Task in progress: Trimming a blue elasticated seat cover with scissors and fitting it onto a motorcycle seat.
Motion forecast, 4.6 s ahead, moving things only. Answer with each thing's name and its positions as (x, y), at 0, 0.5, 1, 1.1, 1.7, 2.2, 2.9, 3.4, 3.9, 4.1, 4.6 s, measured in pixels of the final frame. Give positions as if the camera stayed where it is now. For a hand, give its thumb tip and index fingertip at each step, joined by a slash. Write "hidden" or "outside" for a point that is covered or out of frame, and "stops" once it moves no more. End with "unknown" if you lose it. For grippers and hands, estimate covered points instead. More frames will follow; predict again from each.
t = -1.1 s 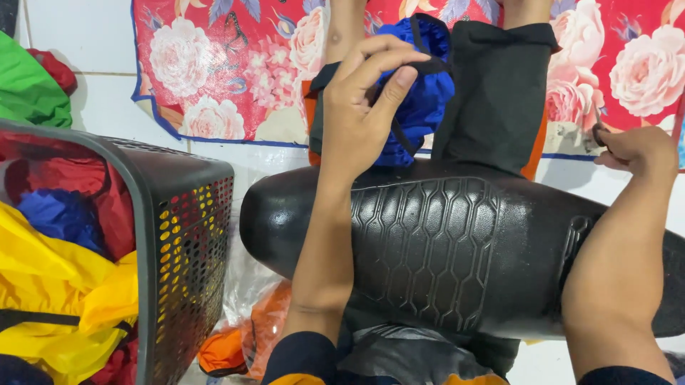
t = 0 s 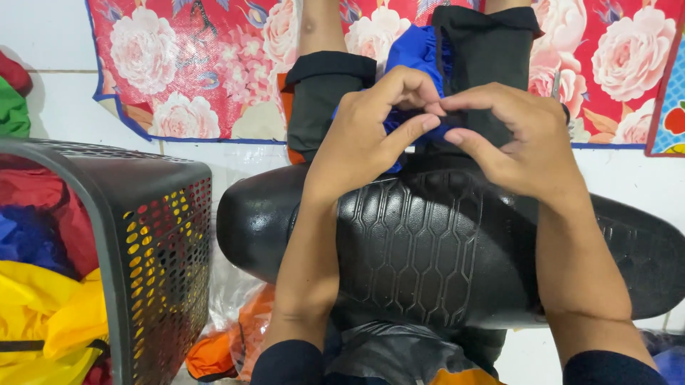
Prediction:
blue elasticated seat cover: (415, 86) (448, 92) (440, 93) (440, 90) (428, 80) (422, 86) (338, 80) (332, 73) (498, 112) (516, 179) (462, 245)
left hand: (438, 121)/(434, 106) (425, 105)/(442, 101) (413, 83)/(436, 77) (416, 78)/(430, 75) (338, 61)/(358, 67) (304, 90)/(318, 37) (240, 58)/(199, 32) (183, 77)/(145, 67) (235, 148)/(246, 150) (215, 193)/(221, 182) (192, 235)/(194, 210)
right hand: (448, 127)/(448, 104) (500, 107)/(506, 83) (478, 102)/(504, 98) (493, 93)/(507, 103) (546, 100)/(525, 123) (583, 53)/(589, 49) (498, 77)/(487, 43) (504, 63)/(492, 37) outside outside outside/(682, 276)

